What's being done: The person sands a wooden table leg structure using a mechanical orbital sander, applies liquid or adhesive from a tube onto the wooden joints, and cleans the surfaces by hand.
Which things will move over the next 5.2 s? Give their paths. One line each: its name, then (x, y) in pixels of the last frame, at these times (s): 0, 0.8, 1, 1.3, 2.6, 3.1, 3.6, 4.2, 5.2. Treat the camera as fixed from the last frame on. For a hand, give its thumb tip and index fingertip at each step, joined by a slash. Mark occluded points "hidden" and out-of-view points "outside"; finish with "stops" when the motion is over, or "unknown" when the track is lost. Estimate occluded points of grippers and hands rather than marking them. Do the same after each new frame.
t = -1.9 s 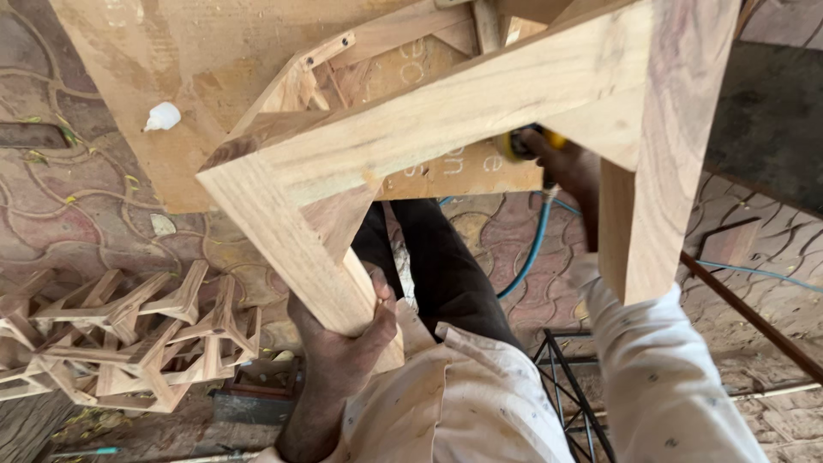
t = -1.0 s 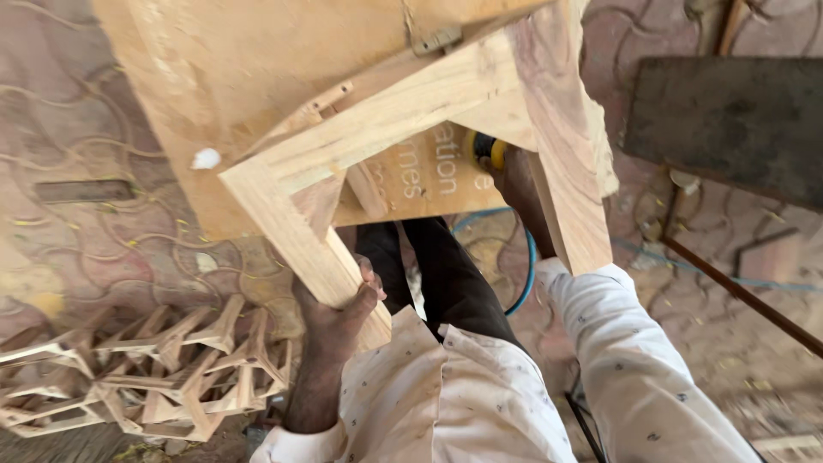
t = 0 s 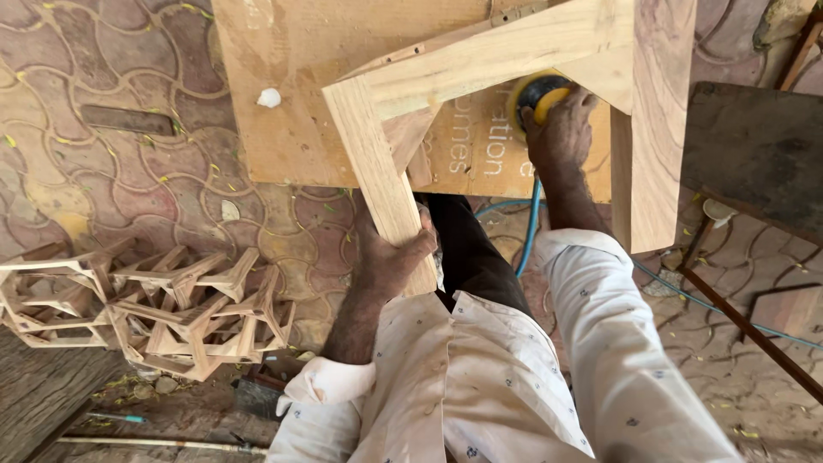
wooden table leg frame: (502, 90) (378, 202) (370, 216) (377, 227) (289, 230) (392, 204) (474, 183) (653, 273) (429, 164)
yellow and black orbital sander: (543, 103) (539, 244) (557, 236) (547, 119) (557, 51) (581, 160) (642, 297) (798, 348) (604, 133)
left hand: (433, 231)/(420, 208) (365, 230)/(310, 188) (372, 238)/(313, 193) (374, 241)/(315, 191) (382, 241)/(308, 185) (368, 245)/(314, 198) (378, 252)/(296, 219) (495, 263)/(471, 186) (354, 197)/(323, 173)
right hand: (524, 116)/(576, 90) (516, 266)/(546, 217) (545, 262)/(588, 204) (517, 145)/(606, 54) (517, 88)/outside (557, 178)/(639, 109) (627, 317)/(652, 281) (757, 347)/outside (572, 143)/(677, 94)

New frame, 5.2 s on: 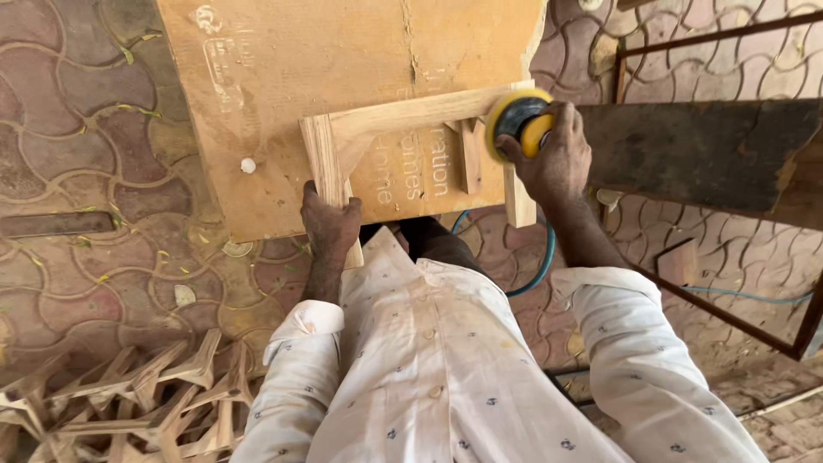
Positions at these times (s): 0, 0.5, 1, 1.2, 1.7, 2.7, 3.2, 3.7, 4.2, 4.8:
wooden table leg frame: (418, 148) (411, 156) (405, 174) (411, 173) (420, 140) (420, 140) (420, 140) (420, 140) (427, 124) (436, 115)
yellow and black orbital sander: (523, 127) (518, 208) (509, 200) (510, 208) (485, 209) (539, 112) (540, 77) (555, 97) (551, 101) (557, 112)
left hand: (353, 198)/(326, 184) (353, 191)/(298, 175) (481, 130)/(484, 126) (478, 132)/(484, 127) (300, 111)/(302, 97) (313, 171)/(311, 179) (299, 211)/(289, 202) (492, 195)/(498, 189) (566, 146)/(573, 138) (553, 164)/(559, 165)
right hand: (505, 137)/(559, 97) (496, 216)/(549, 182) (483, 217)/(526, 182) (487, 227)/(527, 191) (474, 230)/(497, 180) (522, 121)/(584, 71) (524, 90)/(577, 47) (533, 114)/(586, 70) (531, 115)/(577, 78) (538, 126)/(585, 79)

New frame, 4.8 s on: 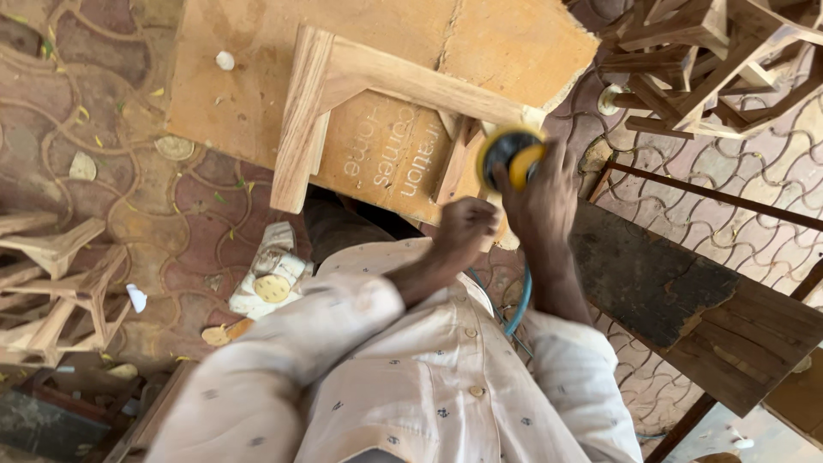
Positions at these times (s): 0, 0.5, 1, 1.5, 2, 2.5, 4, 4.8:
wooden table leg frame: (405, 116) (382, 114) (414, 126) (414, 126) (414, 126) (414, 126) (389, 144) (375, 148)
yellow and black orbital sander: (516, 162) (522, 100) (634, 164) (758, 183) (712, 190) (696, 175) (517, 197) (526, 106)
left hand: (493, 210)/(498, 213) (303, 112)/(286, 55) (552, 228)/(561, 221) (684, 235)/(687, 230) (665, 233)/(668, 232) (652, 229)/(654, 224) (371, 157)/(330, 101) (333, 153)/(287, 107)
right hand: (495, 168)/(550, 143) (506, 99)/(568, 74) (631, 164)/(676, 147) (779, 193)/(794, 168) (738, 197)/(737, 170) (711, 189)/(708, 164) (505, 195)/(550, 177) (511, 101)/(588, 60)

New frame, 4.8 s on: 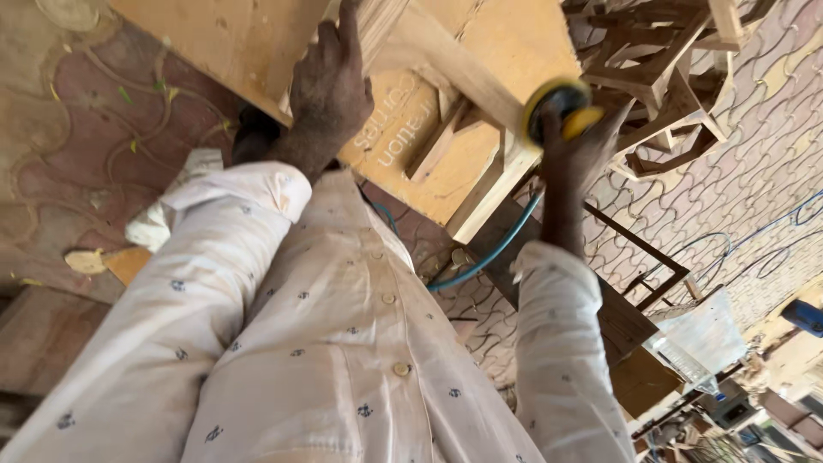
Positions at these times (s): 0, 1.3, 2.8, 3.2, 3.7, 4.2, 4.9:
wooden table leg frame: (431, 96) (455, 89) (449, 78) (461, 94) (458, 95) (454, 90) (440, 91)
yellow and black orbital sander: (562, 116) (490, 218) (576, 116) (586, 158) (594, 148) (580, 157) (526, 83)
left hand: (362, 79)/outside (377, 73)/outside (384, 59)/outside (392, 72)/outside (393, 69)/outside (387, 67)/outside (381, 70)/outside
right hand: (550, 105)/(633, 99) (468, 211)/(519, 214) (543, 110)/(638, 93) (562, 158)/(629, 153) (571, 152)/(643, 132) (559, 160)/(632, 148) (491, 90)/(580, 62)

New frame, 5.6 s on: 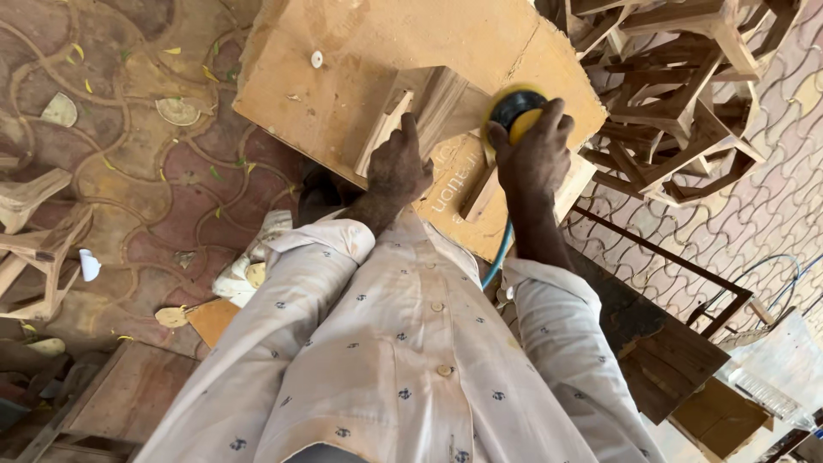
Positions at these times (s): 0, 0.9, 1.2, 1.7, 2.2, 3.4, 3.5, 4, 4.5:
wooden table leg frame: (463, 141) (466, 173) stops
yellow and black orbital sander: (521, 120) (475, 146) (412, 92) (419, 82) (367, 174) (411, 183) (403, 191) (377, 208) (435, 127)
left hand: (431, 165)/(405, 112) (502, 148)/(505, 110) (432, 107)/(430, 73) (433, 96)/(437, 62) (391, 181)/(390, 166) (415, 171)/(426, 165) (410, 179)/(422, 169) (376, 187)/(391, 177) (432, 115)/(443, 116)
right hand: (490, 135)/(552, 112) (474, 162)/(519, 131) (437, 104)/(475, 85) (433, 103)/(476, 72) (372, 207)/(408, 179) (380, 210)/(423, 177) (375, 212)/(411, 178) (353, 225)/(383, 186) (427, 144)/(460, 123)

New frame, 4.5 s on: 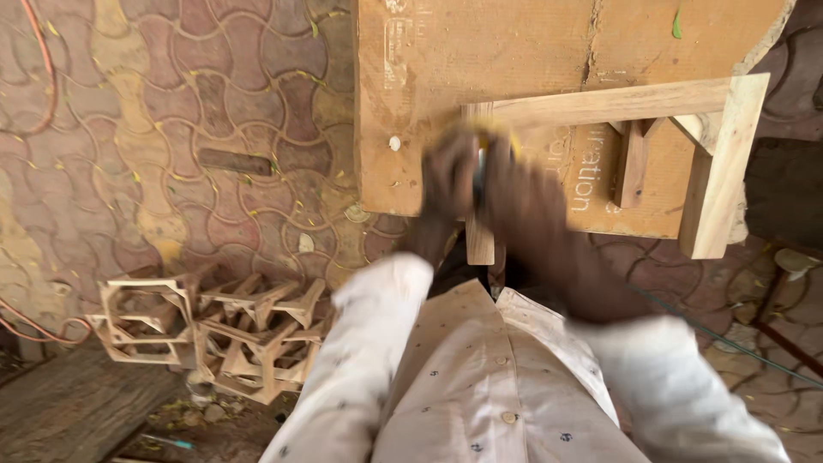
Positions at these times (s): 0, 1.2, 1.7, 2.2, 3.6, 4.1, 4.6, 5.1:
wooden table leg frame: (611, 135) (574, 103) (572, 98) (584, 120) (538, 126) (562, 128) stops
yellow and black orbital sander: (484, 154) (464, 222) (465, 126) (457, 124) (753, 121) (645, 227) (626, 162) (628, 190)
left hand: (472, 148)/(487, 139) (392, 238)/(444, 215) (437, 221)/(451, 207) (449, 204)/(459, 201) (485, 178)/(452, 155) (610, 223)/(594, 192) (639, 163)/(639, 147) (638, 194)/(638, 187)
right hand: (488, 170)/(504, 136) (497, 246)/(475, 205) (463, 157)/(483, 93) (464, 143)/(454, 95) (741, 130)/(775, 103) (631, 236)/(669, 216) (625, 173)/(651, 161) (627, 193)/(650, 178)

